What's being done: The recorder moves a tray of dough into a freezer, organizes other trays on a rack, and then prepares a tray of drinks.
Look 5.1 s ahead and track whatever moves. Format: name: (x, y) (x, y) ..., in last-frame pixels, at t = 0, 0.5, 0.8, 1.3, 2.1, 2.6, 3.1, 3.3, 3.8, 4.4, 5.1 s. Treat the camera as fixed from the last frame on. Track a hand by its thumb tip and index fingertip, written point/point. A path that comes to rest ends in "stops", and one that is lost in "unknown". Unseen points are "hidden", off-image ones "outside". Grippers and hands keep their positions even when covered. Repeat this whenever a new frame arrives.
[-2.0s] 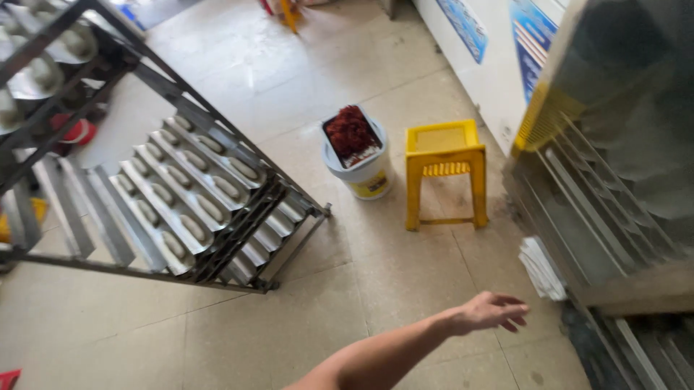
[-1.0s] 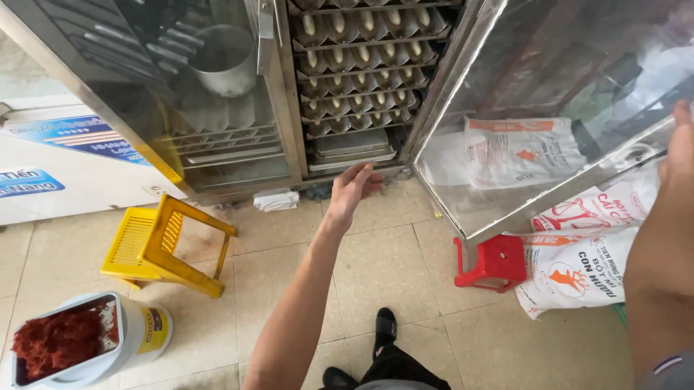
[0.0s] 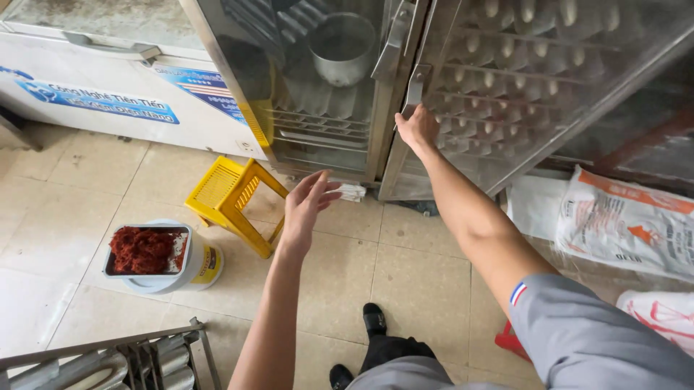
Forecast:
steel-framed glass cabinet door: (520, 92) (509, 78) (450, 118) hidden hidden hidden hidden hidden hidden hidden hidden
wheeled metal tray rack: (114, 361) (114, 361) (114, 361) outside outside outside outside outside outside outside outside
left hand: (323, 178)/(328, 172) (279, 183)/(283, 179) (176, 227)/(161, 216) outside outside outside outside outside outside outside outside
right hand: (395, 115)/(414, 111) (406, 91)/(427, 73) (386, 119)/(412, 101) (5, 263)/outside outside outside outside outside outside outside outside

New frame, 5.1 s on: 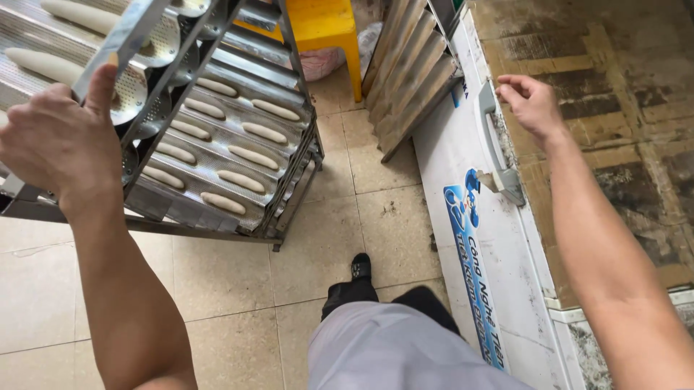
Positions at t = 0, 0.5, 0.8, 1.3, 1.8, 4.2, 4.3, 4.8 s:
wheeled metal tray rack: (173, 125) (209, 115) (101, 164) stops
cardboard-covered chest freezer lid: (596, 141) (596, 141) (596, 141) (675, 138) outside outside outside hidden
left hand: (117, 77)/(76, 127) (209, 98)/(180, 86) (415, 186)/(429, 175) (472, 184)/(476, 177) outside outside (558, 9)/outside (200, 148)/(181, 132)
right hand: (500, 91)/(496, 81) (520, 96)/(516, 88) (599, 88)/(593, 76) outside outside outside (638, 12)/(626, 7) (263, 117)/(255, 115)

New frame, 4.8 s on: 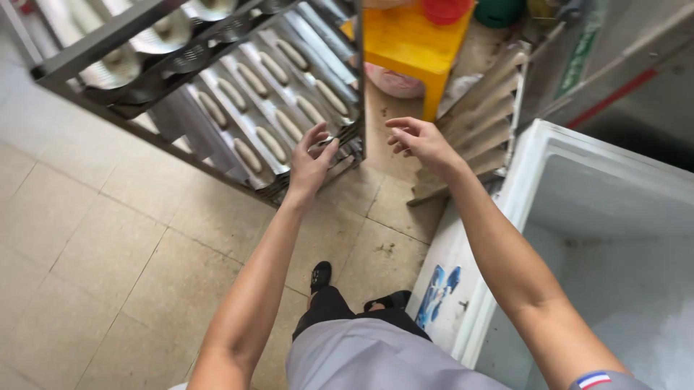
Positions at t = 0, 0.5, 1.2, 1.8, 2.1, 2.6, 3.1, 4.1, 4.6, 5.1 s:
perforated baguette tray with dough: (266, 108) (266, 108) (303, 94) (355, 132) (355, 134) (360, 140) (331, 98) (380, 129) (476, 218) (609, 293)
left hand: (336, 141)/(325, 121) (243, 133)/(249, 135) (238, 117)/(256, 136) (235, 108)/(254, 133) (252, 130)/(256, 144) (256, 128)/(250, 128) (235, 101)/(231, 114) (250, 66)/(271, 67) (350, 95)/(371, 101) (604, 143)/(601, 152)
right hand: (396, 130)/(388, 123) (314, 99)/(316, 109) (349, 98)/(350, 108) (454, 186)/(446, 188) (459, 185)/(453, 186) (463, 194)/(453, 196) (430, 135)/(423, 145) (486, 197)/(477, 194) outside/(586, 382) outside

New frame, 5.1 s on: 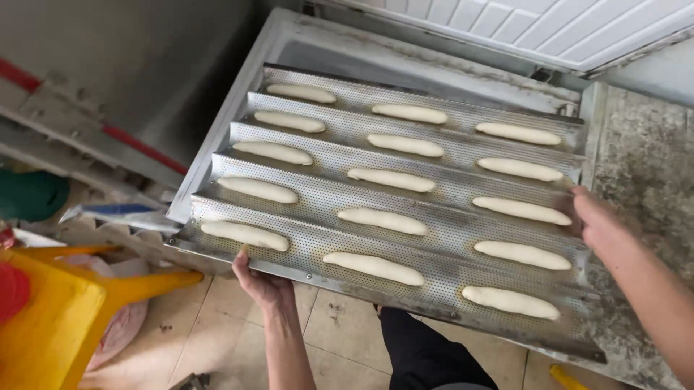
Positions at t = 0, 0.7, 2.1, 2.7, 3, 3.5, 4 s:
perforated baguette tray with dough: (390, 190) (406, 137) (388, 118) (395, 118) stops
left hand: (240, 256)/(252, 236) (314, 143)/(315, 146) (309, 137)/(307, 140) (316, 146)/(313, 152) (310, 147)/(310, 151) (309, 151)/(309, 153) (319, 151)/(317, 167)
right hand: (572, 190)/(555, 192) (526, 147)/(513, 155) (493, 132)/(487, 139) (493, 138)/(496, 146) (496, 152)/(490, 165) (507, 149)/(496, 154) (497, 143)/(490, 150)

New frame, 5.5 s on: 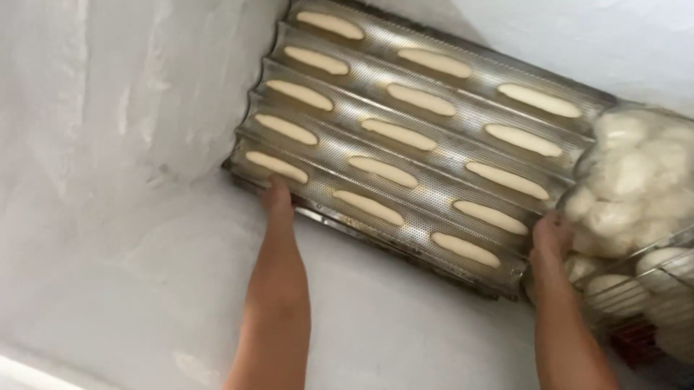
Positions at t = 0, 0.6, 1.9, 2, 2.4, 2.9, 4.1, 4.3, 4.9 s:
perforated baguette tray with dough: (403, 143) (396, 150) (384, 148) (382, 150) (402, 149) (408, 153) (382, 144) (405, 142) (411, 144)
left hand: (274, 174)/(282, 187) (269, 194)/(282, 211) (288, 210)/(295, 212) (289, 212)/(300, 215) (289, 200)/(311, 206) (289, 205)/(314, 223) (236, 139)/(230, 136) (257, 121)/(244, 121) (265, 96)/(255, 95)
right hand: (550, 209)/(556, 216) (553, 223)/(546, 224) (527, 219)/(519, 224) (532, 218)/(522, 224) (571, 224)/(566, 220) (569, 227)/(559, 224) (543, 207)/(533, 215) (555, 210)/(547, 214) (572, 227)/(557, 220)

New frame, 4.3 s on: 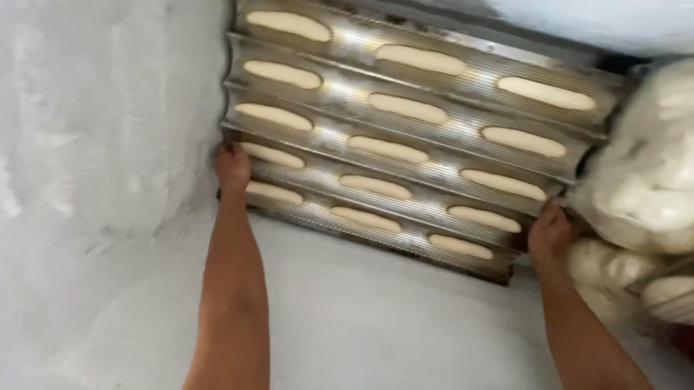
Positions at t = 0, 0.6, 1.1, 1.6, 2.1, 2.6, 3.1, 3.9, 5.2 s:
perforated baguette tray with dough: (390, 146) (396, 151) (373, 154) (379, 150) (373, 145) (371, 152) (369, 137) (370, 128) outside
left hand: (235, 142)/(222, 142) (235, 120)/(226, 118) (208, 130)/(195, 127) (223, 131)/(208, 129) (220, 119)/(195, 125) (213, 127)/(204, 132) (205, 133)/(194, 135) (260, 191)/(282, 188) unknown
right hand: (555, 202)/(547, 204) (573, 218)/(557, 210) (552, 219)/(541, 215) (535, 209)/(543, 217) (540, 199)/(531, 196) (535, 206)/(523, 201) (534, 198)/(528, 192) (532, 199)/(530, 202) outside

